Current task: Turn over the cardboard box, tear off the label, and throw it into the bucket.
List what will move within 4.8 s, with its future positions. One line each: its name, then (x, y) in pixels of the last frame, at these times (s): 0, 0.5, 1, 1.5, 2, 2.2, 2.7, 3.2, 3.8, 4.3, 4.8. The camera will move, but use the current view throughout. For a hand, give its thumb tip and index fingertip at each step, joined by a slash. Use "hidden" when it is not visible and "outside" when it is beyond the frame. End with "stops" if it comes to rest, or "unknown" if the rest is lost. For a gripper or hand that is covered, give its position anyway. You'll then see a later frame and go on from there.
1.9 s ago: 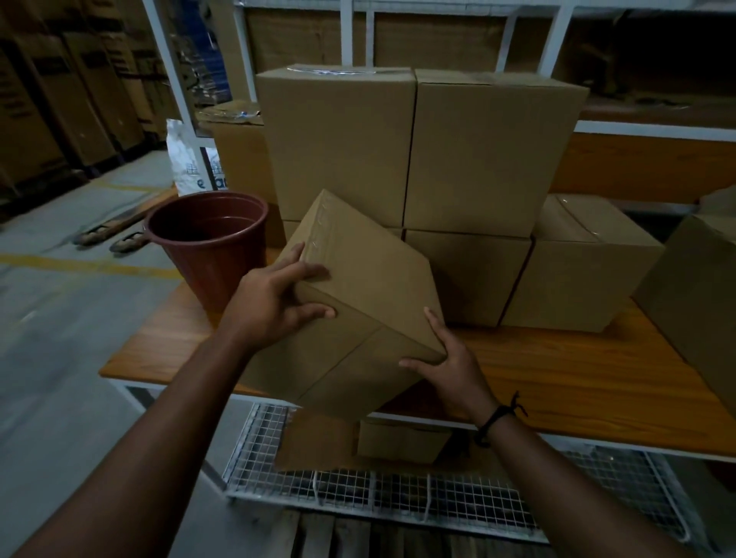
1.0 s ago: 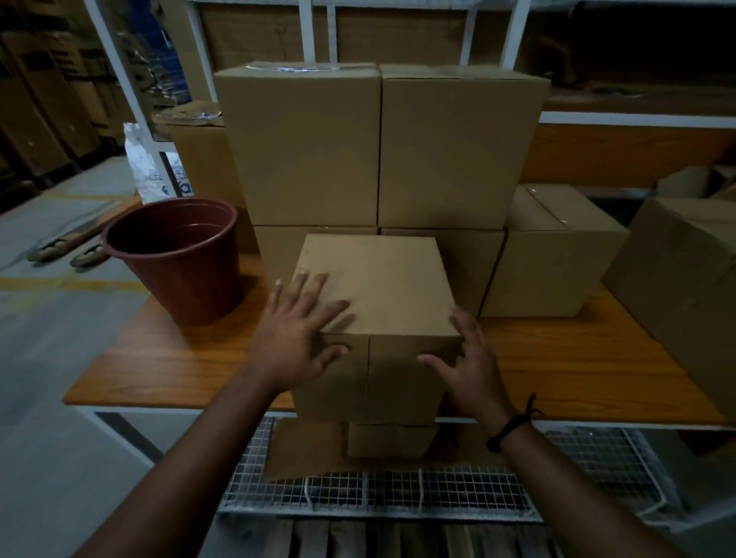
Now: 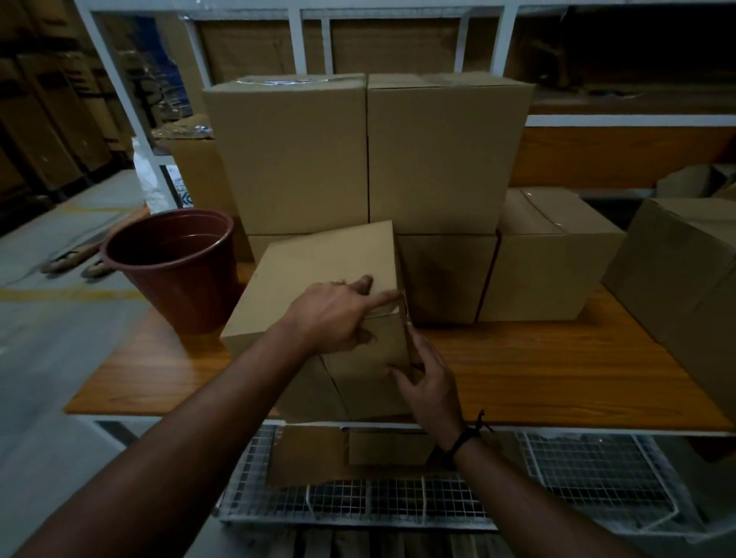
brown cardboard box: (325, 324) (314, 319) (346, 332) (343, 336) (352, 337) (351, 334) (348, 330) stops
white barcode label: hidden (377, 281) (374, 261) (369, 270) stops
left hand: (379, 331)/(403, 281) (310, 323)/(313, 259) (284, 354)/(260, 300) (262, 327)/(276, 308) (310, 295)/(306, 287) (317, 285)/(301, 290) (314, 284)/(296, 295) (311, 283)/(297, 295) (310, 279)/(300, 295) stops
right hand: (387, 370)/(409, 319) (374, 386)/(394, 329) (411, 356)/(414, 303) (402, 349)/(408, 316) (404, 293)/(397, 289) (386, 278)/(395, 267) (379, 279)/(358, 257) (385, 279)/(362, 259) (377, 277)/(383, 264) (380, 281)/(385, 267) (372, 278)/(381, 268)

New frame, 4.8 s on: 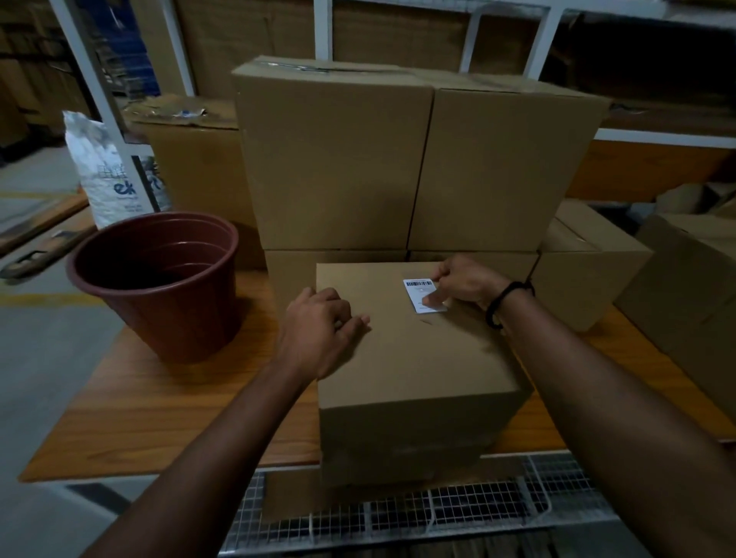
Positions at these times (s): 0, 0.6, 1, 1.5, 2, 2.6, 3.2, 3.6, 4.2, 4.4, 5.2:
white barcode label: (423, 295) (423, 295) (423, 295) (423, 295) (425, 295) (430, 300) (430, 294) (426, 299) (430, 288) (435, 279) (389, 285)
left hand: (367, 312)/(353, 324) (366, 311)/(352, 323) (366, 310)/(352, 325) (366, 310)/(352, 325) (367, 309)/(352, 325) (366, 310)/(354, 323) (366, 310)/(357, 321) (367, 311)/(354, 324) (367, 311)/(355, 324) (367, 311)/(355, 323) (383, 285)/(384, 283)
right hand: (425, 305)/(430, 291) (421, 306)/(429, 285) (421, 307)/(434, 281) (427, 308)/(432, 282) (443, 291)/(431, 286) (462, 301)/(447, 294) (469, 307)/(457, 316) (427, 299)/(457, 311) (428, 305)/(447, 296) (441, 284)/(446, 286) (404, 304)/(405, 291)

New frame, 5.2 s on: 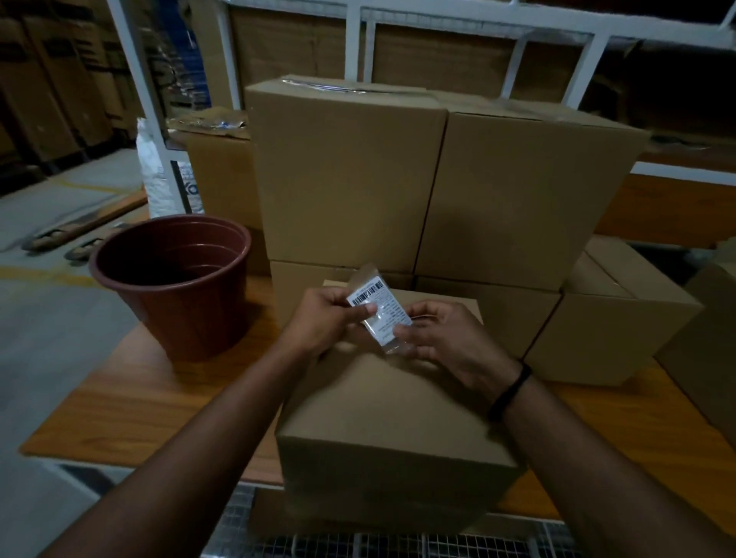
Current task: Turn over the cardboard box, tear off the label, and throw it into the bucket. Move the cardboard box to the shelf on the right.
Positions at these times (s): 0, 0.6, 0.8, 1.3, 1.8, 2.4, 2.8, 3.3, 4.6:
white barcode label: (379, 311) (261, 278) (209, 245) (183, 255) hidden hidden hidden hidden hidden
left hand: (374, 310)/(376, 307) (243, 285)/(244, 284) (154, 280)/(155, 270) (132, 307)/(141, 286) (203, 307)/(211, 296) (327, 385)/(331, 335) (326, 388)/(332, 340) (327, 386)/(335, 341) (297, 458)/(297, 389)
right hand: (393, 332)/(397, 318) (277, 274)/(281, 266) (225, 242)/(229, 238) (187, 244)/(198, 242) (269, 240)/(273, 245) (379, 367)/(381, 326) (372, 376)/(373, 334) (389, 386)/(383, 347) (472, 451)/(495, 383)

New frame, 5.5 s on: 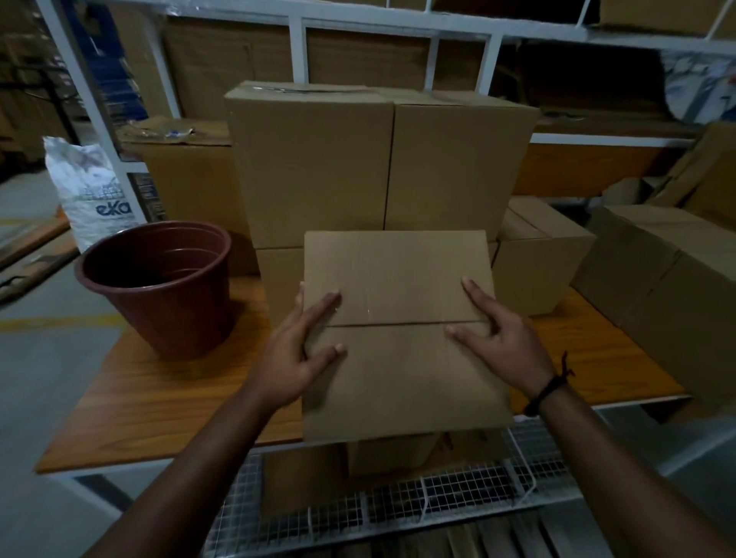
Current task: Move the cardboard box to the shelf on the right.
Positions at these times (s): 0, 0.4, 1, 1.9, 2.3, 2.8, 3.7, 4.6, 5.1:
brown cardboard box: (400, 336) (388, 369) (401, 375) outside outside outside outside outside outside
left hand: (343, 344)/(332, 287) (332, 324)/(328, 289) (354, 336)/(349, 295) outside/(706, 206) outside outside/(730, 107) outside/(707, 106) (715, 225)/(701, 186) (709, 227)/(699, 191)
right hand: (449, 330)/(467, 276) (419, 314)/(428, 286) (437, 331)/(446, 300) outside outside outside outside outside outside

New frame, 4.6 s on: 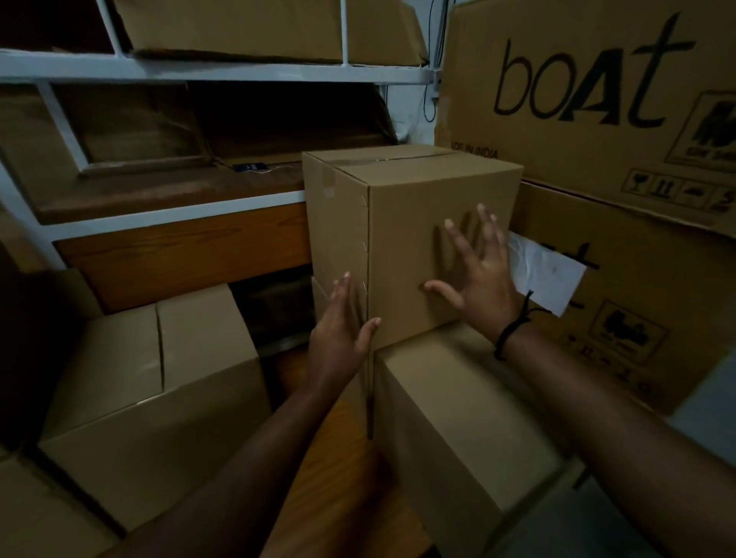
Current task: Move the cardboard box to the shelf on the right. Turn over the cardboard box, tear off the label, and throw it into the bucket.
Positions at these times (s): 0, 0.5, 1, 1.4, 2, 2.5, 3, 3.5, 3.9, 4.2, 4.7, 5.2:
brown cardboard box: (408, 242) (408, 247) outside stops
brown cardboard box: (155, 397) (155, 397) (155, 397) (163, 401) (172, 406) (195, 455) (197, 456) (160, 556) outside outside outside outside
left hand: (379, 318)/(343, 268) (380, 317)/(354, 270) (340, 335)/(316, 292) (171, 409)/(142, 372) (135, 441)/(132, 395) (149, 492)/(153, 445) (122, 459)/(131, 409) outside/(59, 505) outside outside unknown
right hand: (429, 281)/(451, 219) (429, 282)/(451, 217) (400, 301)/(421, 243) (257, 379)/(238, 322) (235, 402)/(246, 347) (262, 464)/(281, 399) (230, 407)/(259, 359) (210, 497)/(249, 417) outside/(209, 502) outside outside outside

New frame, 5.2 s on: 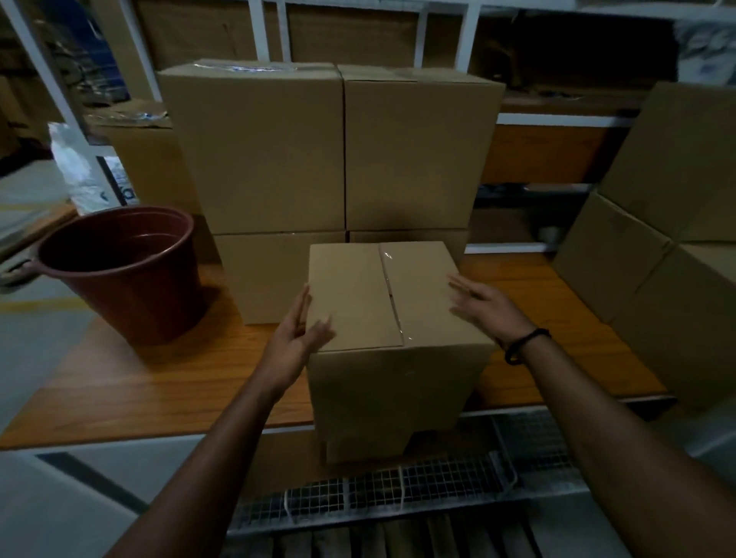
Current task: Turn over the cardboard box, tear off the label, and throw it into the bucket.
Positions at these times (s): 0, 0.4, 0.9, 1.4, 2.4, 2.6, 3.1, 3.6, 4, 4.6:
brown cardboard box: (393, 339) (393, 338) (399, 328) (403, 327) (405, 325) (397, 339) (404, 341) (406, 332) stops
left hand: (327, 317)/(308, 281) (354, 426)/(335, 354) (359, 408)/(349, 348) (365, 418)/(354, 348) (350, 314)/(344, 274) (337, 305)/(337, 272) (332, 291)/(325, 267) (354, 348)/(316, 300) (320, 344)/(301, 313) (292, 307)/(294, 289)
right hand: (449, 293)/(446, 270) (451, 386)/(462, 335) (445, 380)/(451, 330) (448, 377)/(454, 326) (433, 272)/(433, 234) (423, 273)/(424, 244) (433, 261)/(435, 239) (461, 354)/(452, 308) (462, 372)/(473, 302) (483, 329)/(465, 281)

